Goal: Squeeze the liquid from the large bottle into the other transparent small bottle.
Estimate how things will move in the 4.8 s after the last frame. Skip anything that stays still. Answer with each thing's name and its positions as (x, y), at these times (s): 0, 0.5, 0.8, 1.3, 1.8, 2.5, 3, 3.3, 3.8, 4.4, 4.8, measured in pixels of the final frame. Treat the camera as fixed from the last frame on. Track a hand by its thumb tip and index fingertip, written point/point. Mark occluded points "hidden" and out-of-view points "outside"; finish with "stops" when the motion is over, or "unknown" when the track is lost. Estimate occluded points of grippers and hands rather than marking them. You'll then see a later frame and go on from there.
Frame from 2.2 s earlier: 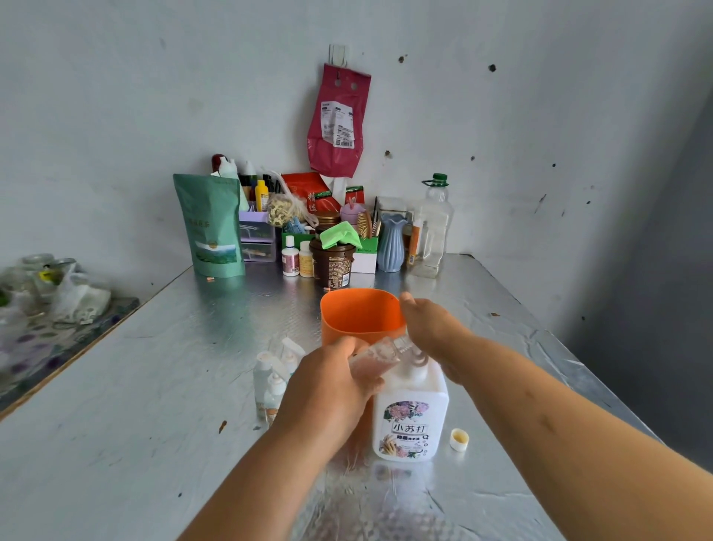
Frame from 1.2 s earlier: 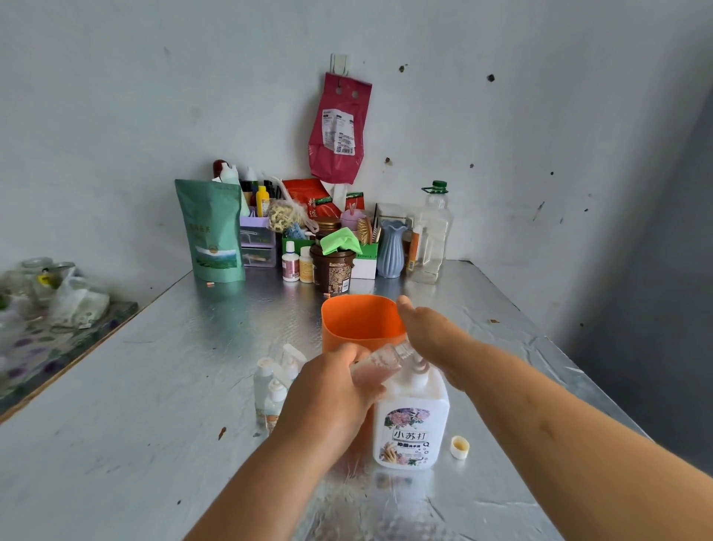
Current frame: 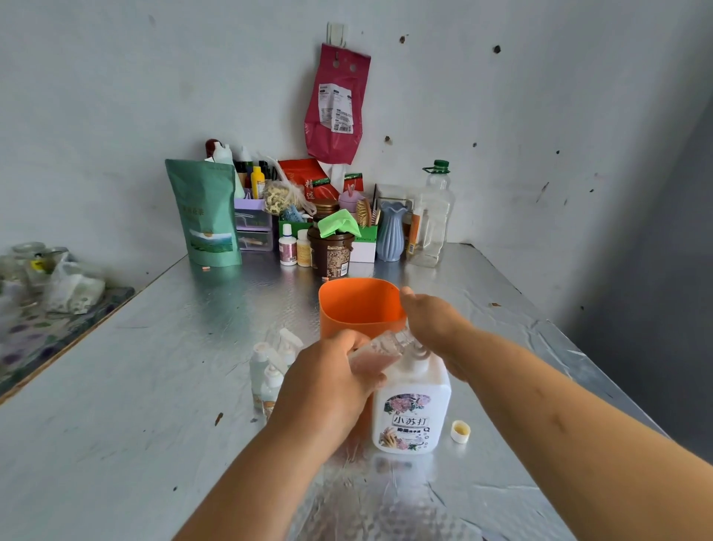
left hand: (387, 366)/(374, 350) (387, 368)/(374, 351) (388, 366)/(376, 354) (385, 371)/(376, 357) (385, 369)/(376, 352) (390, 367)/(377, 352) (384, 373)/(375, 356) (386, 368)/(375, 352) (382, 375)/(372, 352) stops
right hand: (405, 284)/(405, 305) (407, 280)/(412, 298) (413, 295)/(409, 304) (406, 294)/(405, 301) (406, 290)/(403, 306) (404, 281)/(410, 299) (406, 291)/(408, 302) (404, 276)/(410, 294) (405, 280)/(408, 298) (409, 299)/(408, 313) (402, 284)/(409, 301)

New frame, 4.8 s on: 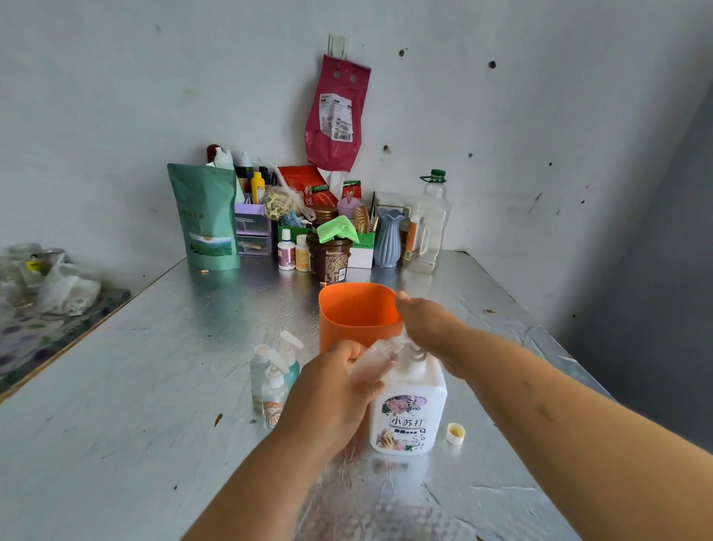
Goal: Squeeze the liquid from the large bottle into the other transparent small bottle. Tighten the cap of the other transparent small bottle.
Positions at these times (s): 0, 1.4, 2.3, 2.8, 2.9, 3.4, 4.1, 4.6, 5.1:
large white pump bottle: (408, 405) (411, 410) (411, 412) (410, 410) (394, 366) stops
small transparent bottle: (374, 361) (373, 365) (371, 369) (372, 369) (373, 367) (353, 385) (341, 437) (342, 446) (338, 442)
white and yellow bottle cap: (455, 433) (455, 433) (455, 433) (455, 433) (455, 433) (455, 433) (455, 433) (416, 459) (377, 445)
left hand: (380, 377)/(370, 353) (384, 378)/(372, 355) (383, 390)/(374, 362) (381, 384)/(367, 358) (381, 385)/(369, 359) (369, 406)/(349, 376) (359, 454)/(336, 409) (363, 467)/(343, 429) (354, 466)/(339, 432)
right hand: (401, 288)/(406, 305) (409, 273)/(413, 301) (410, 276)/(414, 302) (414, 272)/(410, 301) (418, 271)/(410, 300) (446, 287)/(426, 306) (459, 441)/(454, 393) (399, 461)/(400, 444) (371, 433)/(361, 429)

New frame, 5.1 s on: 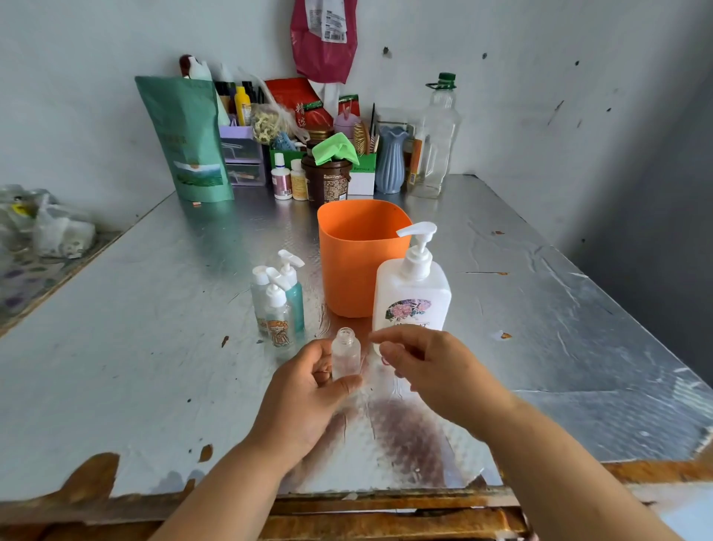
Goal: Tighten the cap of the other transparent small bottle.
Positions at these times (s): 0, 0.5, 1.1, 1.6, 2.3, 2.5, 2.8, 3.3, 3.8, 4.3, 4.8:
small transparent bottle: (345, 356) (349, 361) (350, 367) (350, 359) (349, 362) (349, 363) (348, 363) (348, 367) (349, 365) (347, 369) (328, 351)
white and yellow bottle cap: (385, 354) (371, 332) (350, 333) (350, 331) (348, 335) (344, 334) (346, 337) (346, 334) (345, 338) (343, 339) (328, 326)
left hand: (362, 376)/(347, 346) (362, 375)/(347, 341) (366, 374)/(355, 339) (366, 373)/(349, 340) (367, 372)/(354, 341) (367, 371)/(354, 339) (366, 371)/(353, 338) (368, 372)/(354, 346) (365, 368)/(350, 345) (364, 367)/(353, 333) (348, 358)/(321, 333)
right hand: (379, 344)/(369, 341) (354, 343)/(353, 323) (329, 342)/(326, 319) (352, 322)/(342, 325) (346, 339)/(327, 321) (333, 334)/(352, 328) (332, 339)/(343, 329) (326, 336)/(352, 330) (348, 345)/(335, 327) (337, 343)/(343, 334) (409, 280)/(411, 240)

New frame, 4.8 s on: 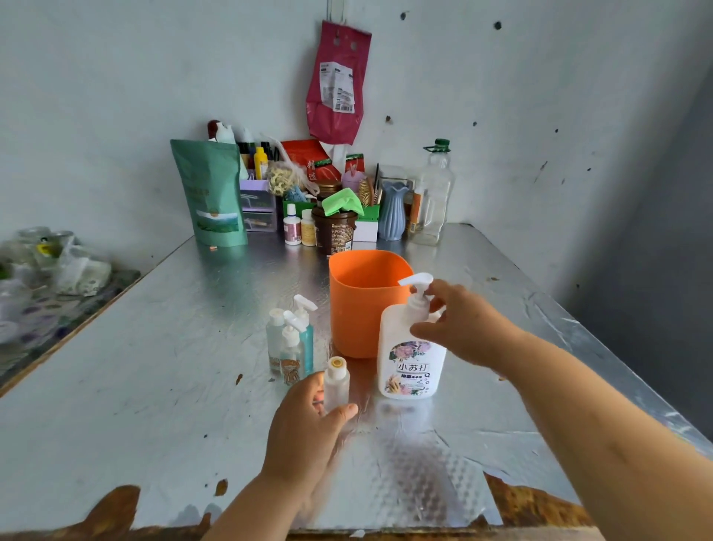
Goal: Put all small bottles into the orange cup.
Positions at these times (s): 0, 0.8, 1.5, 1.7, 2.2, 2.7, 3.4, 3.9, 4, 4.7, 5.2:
large white pump bottle: (411, 348) (360, 211) (334, 273) (338, 276) (329, 279) stops
small transparent bottle: (336, 390) (335, 393) (335, 393) (335, 393) (337, 393) (397, 261) hidden hidden hidden hidden hidden
small clear pump bottle with orange label: (291, 359) (291, 359) (291, 359) (291, 359) (291, 359) (291, 359) (291, 359) (291, 359) (291, 359) (352, 247) (384, 279)
left hand: (354, 397)/(330, 372) (297, 309)/(305, 297) (309, 292)/(309, 278) (314, 290)/(315, 276) (346, 292)/(351, 270) (347, 290)/(345, 288) (330, 289)/(347, 288) (268, 272)/(278, 262) (257, 276)/(268, 265) (280, 266)/(294, 258) (295, 276)/(306, 270)
right hand: (411, 324)/(412, 288) (375, 152)/(410, 151) (342, 265)/(362, 265) (341, 254)/(363, 260) (333, 366)/(336, 358) (399, 231)/(407, 237) (387, 284)/(385, 278) (339, 227)/(337, 232) (299, 256)/(305, 260) (362, 180)/(365, 191) (393, 240)/(389, 239)

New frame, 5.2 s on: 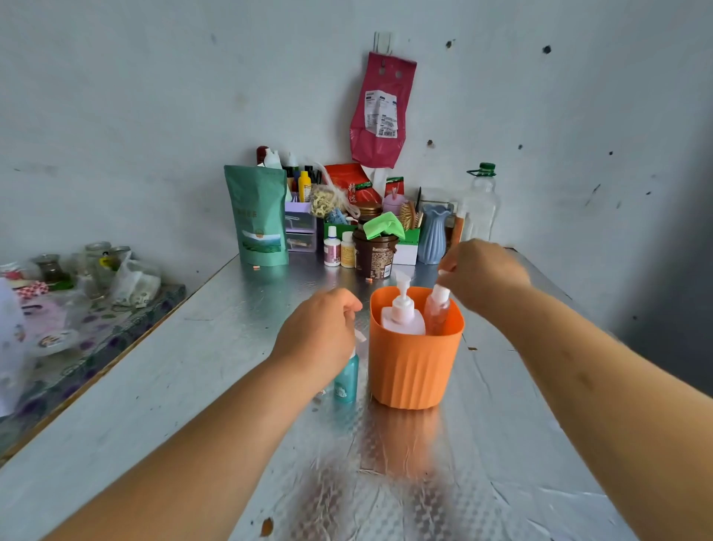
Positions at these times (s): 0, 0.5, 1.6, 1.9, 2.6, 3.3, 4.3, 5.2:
small clear pump bottle with orange label: (437, 311) (430, 323) stops
small teal pump bottle: (346, 377) (346, 377) (340, 376) (381, 287) (439, 328) stops
small clear bottle with white cap: (324, 390) (324, 390) (324, 390) (324, 390) (324, 390) (324, 390) (453, 276) (452, 296)
left hand: (346, 306)/(357, 300) (340, 315)/(346, 306) (308, 324)/(313, 307) (321, 311)/(330, 297) (340, 314)/(346, 301) (299, 320)/(299, 302) (380, 352)/(375, 304) (400, 356)/(385, 301)
right hand: (446, 271)/(441, 270) (425, 305)/(431, 287) (353, 332)/(338, 321) (415, 221)/(405, 230) (432, 295)/(428, 287) (365, 284)/(358, 288) (465, 246)/(468, 247) (442, 292)/(444, 267)

